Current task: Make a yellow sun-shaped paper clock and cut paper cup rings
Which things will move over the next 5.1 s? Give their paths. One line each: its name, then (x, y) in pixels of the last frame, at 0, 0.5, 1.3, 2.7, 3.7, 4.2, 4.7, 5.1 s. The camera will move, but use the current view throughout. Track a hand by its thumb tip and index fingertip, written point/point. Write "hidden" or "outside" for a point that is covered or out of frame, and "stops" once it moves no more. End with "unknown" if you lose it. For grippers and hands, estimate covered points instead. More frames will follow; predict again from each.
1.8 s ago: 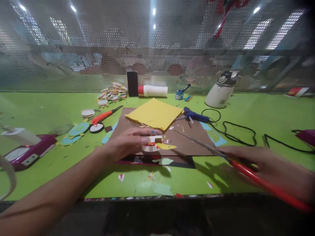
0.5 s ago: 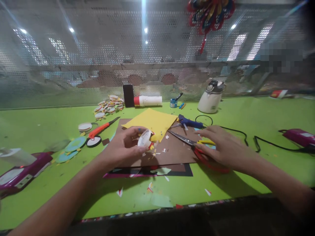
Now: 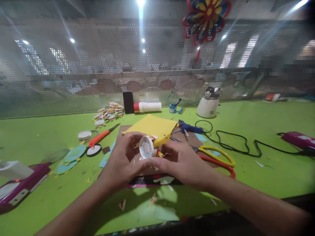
white and yellow paper cup clock craft: (148, 147) (149, 147) (150, 148) (149, 152) (150, 159) (150, 159) (148, 156) (148, 156)
left hand: (152, 161)/(146, 139) (153, 158)/(145, 138) (150, 146)/(147, 138) (150, 147)/(147, 144) (154, 157)/(148, 153) (153, 155)/(149, 154) (154, 148)/(149, 150) (153, 149)/(150, 149)
right hand: (149, 161)/(152, 158) (150, 156)/(153, 159) (153, 151)/(160, 158) (156, 154)/(154, 156) (157, 160)/(153, 154) (157, 160)/(154, 154) (153, 157)/(152, 157) (154, 156)/(151, 159)

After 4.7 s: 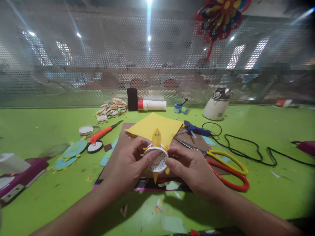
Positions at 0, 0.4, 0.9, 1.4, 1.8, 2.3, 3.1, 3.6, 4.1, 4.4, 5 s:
white and yellow paper cup clock craft: (156, 159) (156, 158) (156, 155) (158, 149) (160, 150) (164, 154) (164, 155) (165, 156) (162, 152) (159, 157) (158, 156)
left hand: (163, 151)/(156, 151) (162, 151)/(157, 150) (163, 150)/(159, 150) (152, 146)/(155, 142) (157, 149)/(157, 146) (159, 156)/(161, 146) (159, 156)/(161, 146) (159, 157)/(161, 147) (158, 154)/(157, 145) (154, 147)/(155, 147) (151, 140)/(151, 146)
right hand: (163, 160)/(160, 160) (162, 159)/(158, 161) (161, 156)/(160, 160) (165, 148)/(161, 152) (166, 149)/(164, 150) (171, 144)/(167, 152) (172, 145)/(165, 150) (173, 145)/(172, 153) (167, 152)/(163, 149) (163, 157)/(159, 154) (163, 156)/(159, 153)

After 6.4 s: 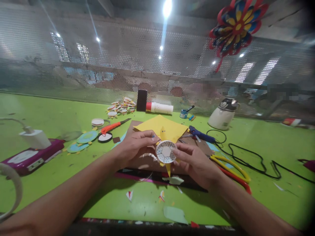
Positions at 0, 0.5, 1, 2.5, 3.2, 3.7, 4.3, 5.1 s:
white and yellow paper cup clock craft: (166, 152) (167, 151) (169, 149) (166, 140) (165, 138) (165, 138) (162, 136) (169, 142)
left hand: (161, 140)/(159, 144) (162, 139)/(160, 142) (163, 139)/(158, 142) (163, 138)/(162, 141) (162, 136)/(164, 139) (161, 136)/(165, 140) (157, 134)/(162, 136) (161, 135)/(162, 142)
right hand: (172, 151)/(167, 149) (173, 150)/(170, 151) (174, 148)/(170, 149) (185, 133)/(174, 145) (176, 145)/(173, 154) (176, 145)/(174, 157) (183, 139)/(178, 141) (174, 140)/(172, 146)

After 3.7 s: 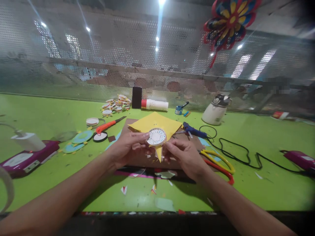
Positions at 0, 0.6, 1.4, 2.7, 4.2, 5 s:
white and yellow paper cup clock craft: (157, 137) (154, 135) (160, 140) (165, 138) (164, 138) (164, 141)
left hand: (152, 136)/(156, 139) (149, 133)/(154, 135) (153, 134)/(154, 141) (158, 146)/(156, 149) (156, 149)/(156, 150) (158, 150)/(155, 154)
right hand: (166, 144)/(165, 155) (173, 138)/(169, 140) (165, 139)/(164, 144) (171, 135)/(167, 141) (170, 137)/(168, 142) (169, 141)/(167, 145)

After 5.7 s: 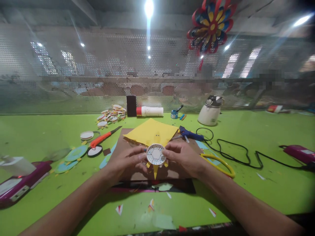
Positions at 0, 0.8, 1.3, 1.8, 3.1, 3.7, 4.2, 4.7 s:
white and yellow paper cup clock craft: (156, 155) (160, 183) outside outside outside outside outside outside
left hand: (147, 157)/(155, 155) (159, 193)/(158, 185) outside outside outside outside outside outside
right hand: (160, 152)/(162, 157) (166, 188)/(162, 178) outside outside outside outside outside outside

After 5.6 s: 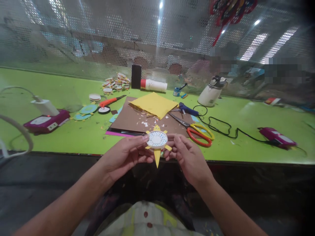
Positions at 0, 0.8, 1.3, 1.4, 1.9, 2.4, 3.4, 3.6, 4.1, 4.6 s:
white and yellow paper cup clock craft: (157, 140) (162, 141) (164, 144) (164, 145) (161, 150) (160, 153) (158, 147) (157, 134) (169, 118) (161, 115)
left hand: (151, 140)/(157, 141) (153, 140)/(159, 141) (154, 144)/(151, 141) (155, 153)/(155, 137) (154, 153)/(159, 144) (153, 156)/(161, 149) (151, 153)/(155, 144) (149, 145)/(156, 136) (161, 128)/(170, 119) (154, 121)/(156, 112)
right hand: (173, 137)/(166, 138) (173, 152)/(169, 136) (175, 151)/(171, 138) (174, 151)/(170, 139) (171, 157)/(166, 144) (170, 160)/(164, 149) (173, 158)/(170, 137) (196, 139)/(192, 132) (197, 123)/(188, 123) (206, 139)/(196, 127)

